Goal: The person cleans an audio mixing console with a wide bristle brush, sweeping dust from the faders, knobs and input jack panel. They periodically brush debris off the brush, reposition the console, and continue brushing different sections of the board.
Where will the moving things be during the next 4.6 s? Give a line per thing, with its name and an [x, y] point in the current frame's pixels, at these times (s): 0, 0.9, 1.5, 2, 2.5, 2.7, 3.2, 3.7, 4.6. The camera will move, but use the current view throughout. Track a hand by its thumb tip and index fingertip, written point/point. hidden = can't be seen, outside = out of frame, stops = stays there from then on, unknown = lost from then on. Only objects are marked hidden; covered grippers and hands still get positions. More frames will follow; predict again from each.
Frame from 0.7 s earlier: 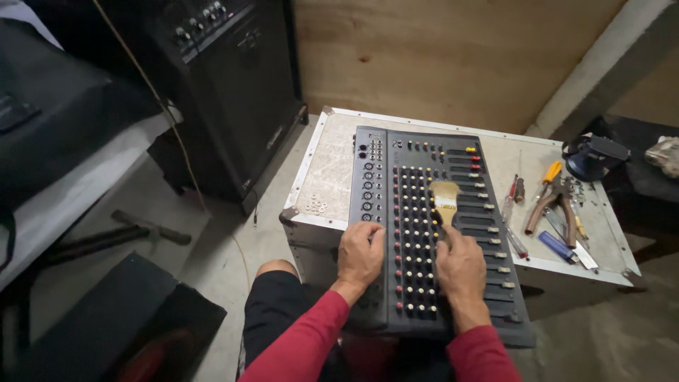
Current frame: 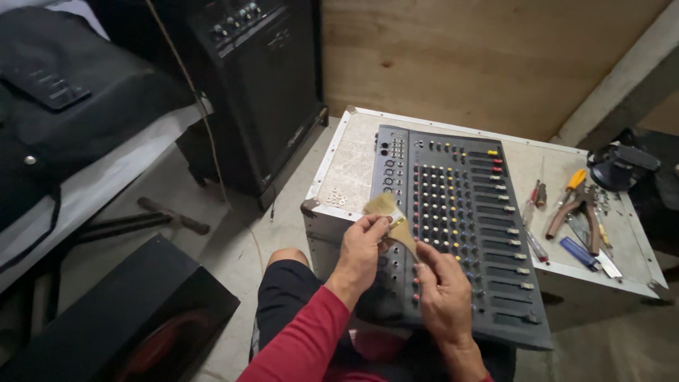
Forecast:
wide bristle brush with red-tipped wooden handle: [406, 238] [457, 271] [436, 293] [446, 281] [452, 282] [452, 298] [492, 275] [471, 268] [452, 293]
left hand: [382, 221]/[388, 221] [416, 244]/[423, 245] [385, 225]/[391, 231] [390, 228]/[391, 229] [403, 246]/[402, 246] [403, 241]/[407, 250] [391, 246]/[391, 258] [397, 241]/[402, 246] [394, 244]/[398, 248]
right hand: [422, 265]/[420, 247] [439, 259]/[447, 233] [409, 280]/[398, 256] [424, 266]/[412, 257] [431, 265]/[423, 262] [437, 276]/[431, 266] [506, 264]/[484, 246] [455, 253]/[467, 235] [432, 275]/[446, 256]

